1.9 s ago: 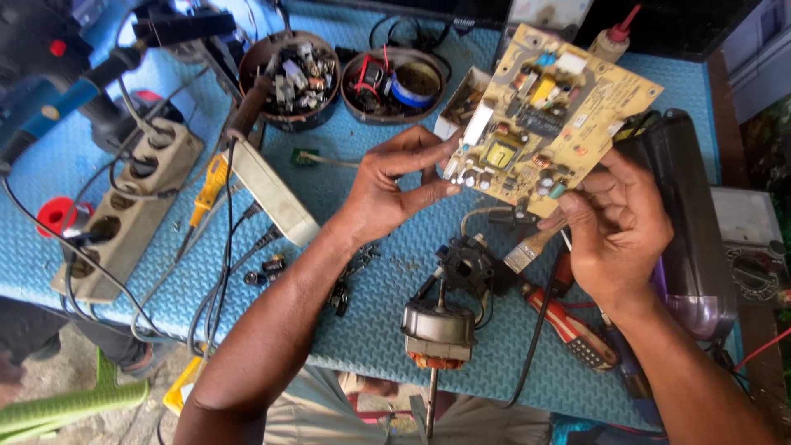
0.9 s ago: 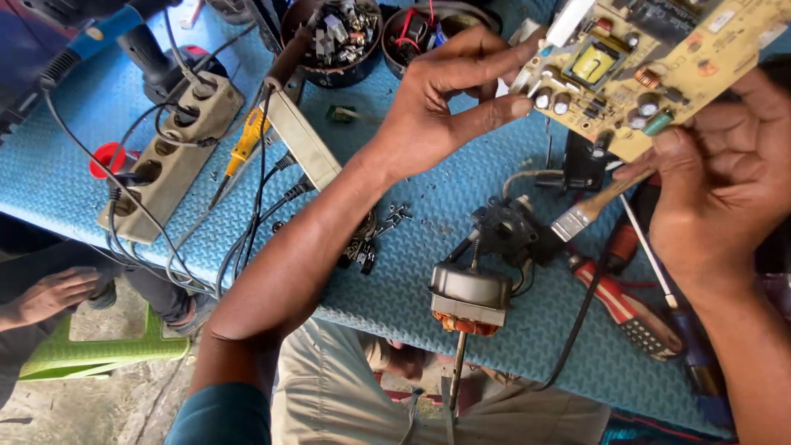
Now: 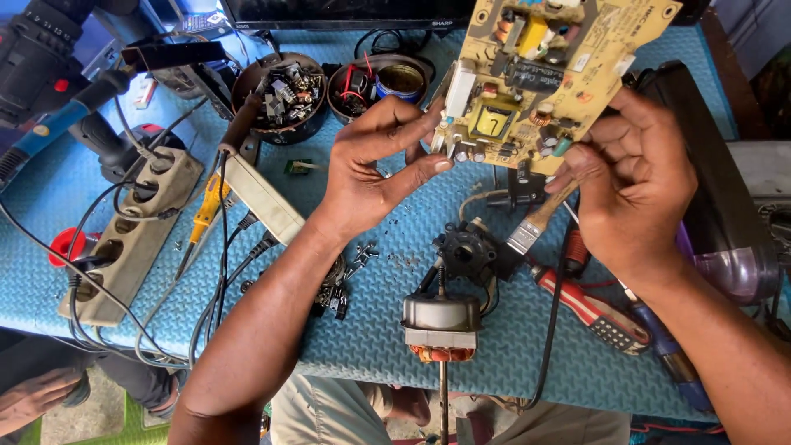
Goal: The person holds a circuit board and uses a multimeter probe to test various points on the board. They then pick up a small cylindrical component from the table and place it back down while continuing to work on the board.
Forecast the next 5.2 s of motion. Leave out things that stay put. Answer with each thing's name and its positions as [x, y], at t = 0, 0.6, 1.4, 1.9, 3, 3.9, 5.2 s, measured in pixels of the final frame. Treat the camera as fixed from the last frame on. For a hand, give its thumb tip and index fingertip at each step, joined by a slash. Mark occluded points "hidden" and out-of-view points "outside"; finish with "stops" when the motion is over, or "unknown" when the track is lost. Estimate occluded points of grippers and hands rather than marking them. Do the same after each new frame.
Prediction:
right hand: [578, 145]/[607, 92] [575, 149]/[600, 102] [565, 154]/[582, 111] [557, 158]/[576, 123] [563, 153]/[581, 118] [573, 149]/[591, 111] [575, 148]/[589, 115]

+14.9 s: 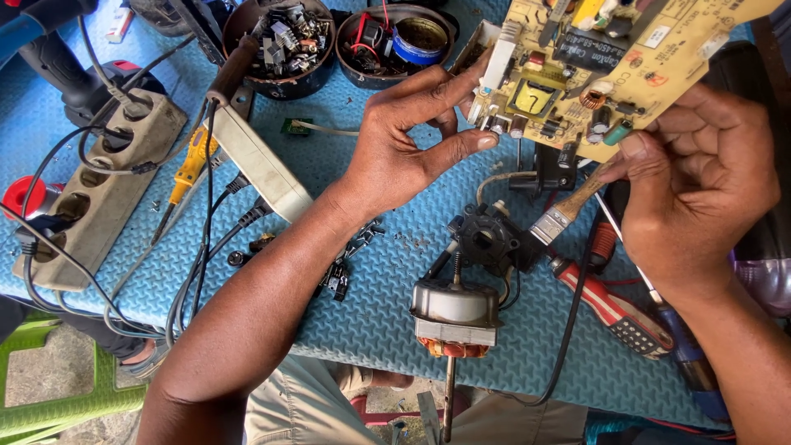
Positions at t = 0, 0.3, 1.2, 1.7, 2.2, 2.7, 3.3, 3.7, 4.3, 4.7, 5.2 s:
right hand: [638, 135]/[679, 92] [639, 142]/[683, 95] [641, 137]/[681, 95] [641, 135]/[679, 98] [640, 137]/[677, 99] [642, 135]/[679, 102] [640, 137]/[678, 99] [640, 134]/[678, 100] [640, 136]/[678, 101] [639, 133]/[679, 107] [638, 141]/[679, 120]

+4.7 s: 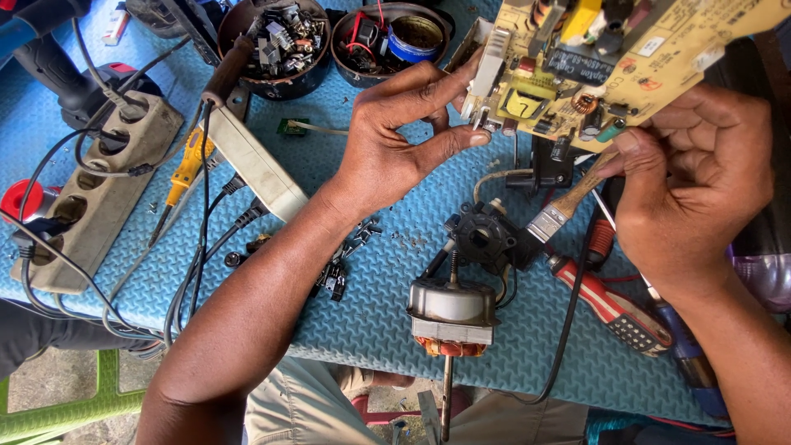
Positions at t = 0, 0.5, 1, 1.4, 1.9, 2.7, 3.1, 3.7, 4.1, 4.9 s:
left hand: [478, 139]/[469, 69] [480, 133]/[469, 65] [478, 135]/[466, 68] [484, 134]/[469, 59] [471, 129]/[473, 52] [478, 134]/[483, 63] [464, 117]/[467, 55] [454, 146]/[459, 117] [473, 122]/[481, 102] [413, 152]/[369, 186]
right hand: [634, 129]/[672, 102] [632, 137]/[672, 115] [631, 135]/[666, 118] [627, 139]/[673, 115] [605, 141]/[624, 106] [575, 145]/[598, 115] [573, 142]/[610, 130] [620, 113]/[615, 129] [570, 144]/[604, 122] [630, 238]/[613, 188]

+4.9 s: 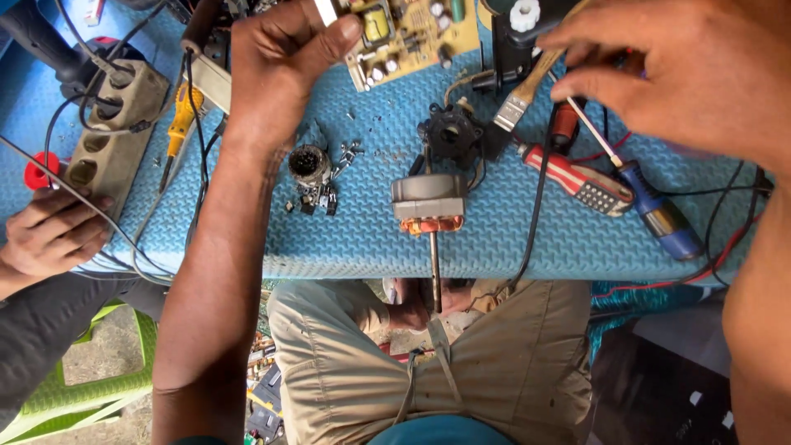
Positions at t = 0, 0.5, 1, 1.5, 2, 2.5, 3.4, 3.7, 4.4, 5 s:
left hand: [355, 29]/[323, 70] [508, 132]/[453, 149] [515, 130]/[492, 146] [511, 131]/[450, 155] [494, 150]/[460, 124] [488, 444]/[482, 408] [589, 294]/[605, 261] [596, 227]/[608, 201] [633, 198]/[586, 178] [624, 154]/[629, 161]
right hand: [564, 85]/[544, 43] [666, 185]/[689, 156] [659, 272]/[659, 272] outside [769, 80]/outside [740, 269]/[745, 258] [671, 233]/[702, 208] [720, 207]/[752, 192] [701, 216]/[683, 178] [700, 178]/[709, 195]

